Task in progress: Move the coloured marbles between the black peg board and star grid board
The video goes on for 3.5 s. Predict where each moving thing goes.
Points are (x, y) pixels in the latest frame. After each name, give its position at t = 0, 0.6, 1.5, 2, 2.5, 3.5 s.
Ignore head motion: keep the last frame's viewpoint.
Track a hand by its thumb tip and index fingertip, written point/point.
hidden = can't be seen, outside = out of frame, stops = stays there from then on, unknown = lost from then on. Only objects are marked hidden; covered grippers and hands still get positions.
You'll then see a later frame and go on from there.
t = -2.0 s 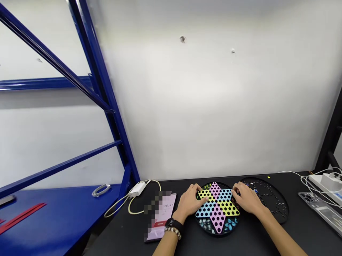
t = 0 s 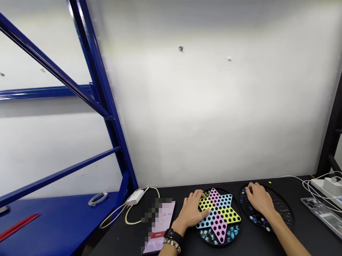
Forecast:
star grid checkers board: (217, 215) (219, 220) (220, 223) (220, 221) (220, 221) (218, 208)
bunch of yellow marbles: (206, 193) (206, 193) (199, 197) (197, 198) (218, 196) (248, 192)
left hand: (210, 211)/(206, 201) (209, 206)/(205, 200) (207, 199)/(203, 211) (201, 189)/(201, 204) (230, 204)/(228, 211) (209, 207)/(200, 199)
right hand: (248, 188)/(249, 193) (227, 206)/(229, 204) (226, 206)/(227, 204) (225, 191)/(230, 203) (223, 195)/(221, 212) (226, 203)/(228, 197)

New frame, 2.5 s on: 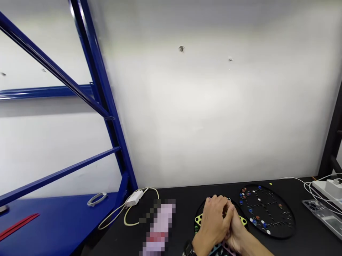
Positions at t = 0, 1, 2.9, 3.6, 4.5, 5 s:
star grid checkers board: (221, 222) (218, 210) (218, 206) (217, 209) (214, 207) (214, 207)
bunch of yellow marbles: (217, 197) (248, 193) (248, 193) hidden hidden hidden
bunch of green marbles: (197, 229) hidden (224, 214) (238, 204) (252, 195) (252, 195)
left hand: (230, 205)/(229, 212) (209, 208)/(200, 200) (230, 212)/(231, 212) (220, 237)/(214, 200) (199, 201)/(196, 200) (197, 206)/(199, 207)
right hand: (224, 196)/(221, 213) (227, 205)/(228, 198) unknown

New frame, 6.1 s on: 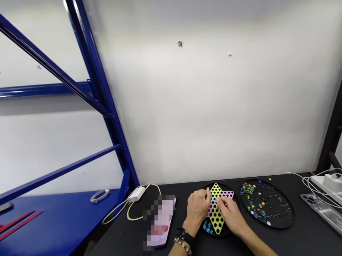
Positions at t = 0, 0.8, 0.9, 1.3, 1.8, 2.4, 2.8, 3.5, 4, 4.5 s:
star grid checkers board: (216, 206) (216, 206) (216, 206) (216, 206) (216, 206) (216, 206) (216, 206) (216, 206) (217, 204) (213, 196)
bunch of white marbles: hidden (223, 208) (227, 209) (233, 203) (228, 209) (231, 205) (232, 202) (235, 201) hidden hidden
left hand: (206, 188)/(207, 201) (223, 197)/(222, 209) (232, 204)/(232, 210) (210, 216)/(209, 212) (209, 208)/(212, 209) (202, 208)/(200, 208) (188, 180)/(183, 182) (229, 197)/(233, 188) (220, 240)/(216, 199) (200, 210)/(197, 196)
right hand: (218, 196)/(221, 209) (222, 193)/(216, 207) (225, 192)/(219, 204) (230, 187)/(228, 197) (223, 190)/(220, 202) (226, 187)/(224, 199) (227, 185)/(224, 197) (231, 183)/(229, 195) (248, 187)/(248, 188) (224, 207)/(225, 206)

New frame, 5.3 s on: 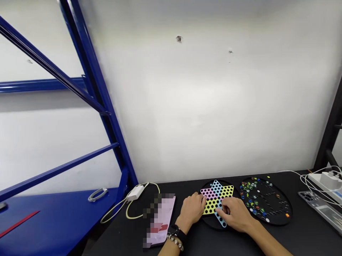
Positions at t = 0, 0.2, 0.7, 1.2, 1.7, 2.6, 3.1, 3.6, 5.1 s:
bunch of light blue marbles: (202, 205) (200, 201) (197, 192) (231, 199) hidden hidden hidden hidden (245, 186)
left hand: (204, 197)/(203, 201) (205, 198)/(202, 202) (200, 186)/(202, 195) (228, 206)/(227, 193) (215, 204)/(215, 191) (215, 207)/(218, 199) stops
right hand: (218, 208)/(226, 215) (217, 205)/(226, 215) (222, 190)/(225, 205) (227, 183)/(228, 197) (247, 183)/(247, 185) (219, 209)/(214, 200) (261, 194)/(265, 191) (258, 194)/(259, 190) (245, 186)/(243, 186)

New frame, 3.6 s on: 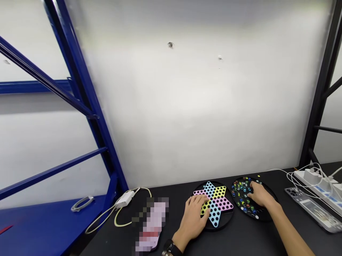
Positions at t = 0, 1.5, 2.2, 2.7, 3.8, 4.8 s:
bunch of light blue marbles: hidden (237, 186) (228, 192) (229, 195) stops
right hand: (249, 194)/(250, 189) (236, 186)/(235, 187) (227, 195)/(223, 191) (243, 188)/(241, 184) (244, 183)/(242, 184) (238, 193)/(233, 189)

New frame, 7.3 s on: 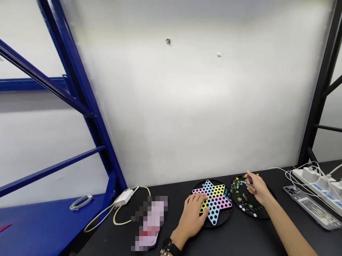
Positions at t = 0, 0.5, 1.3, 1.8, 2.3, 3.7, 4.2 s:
bunch of dark blue marbles: (250, 181) hidden hidden (235, 179) hidden (224, 215) (224, 215)
right hand: (248, 169)/(245, 178) (234, 184)/(233, 185) (249, 177)/(250, 180) (233, 175)/(234, 185) (217, 213)/(217, 216) (256, 173)/(254, 173) (265, 191)/(269, 192)

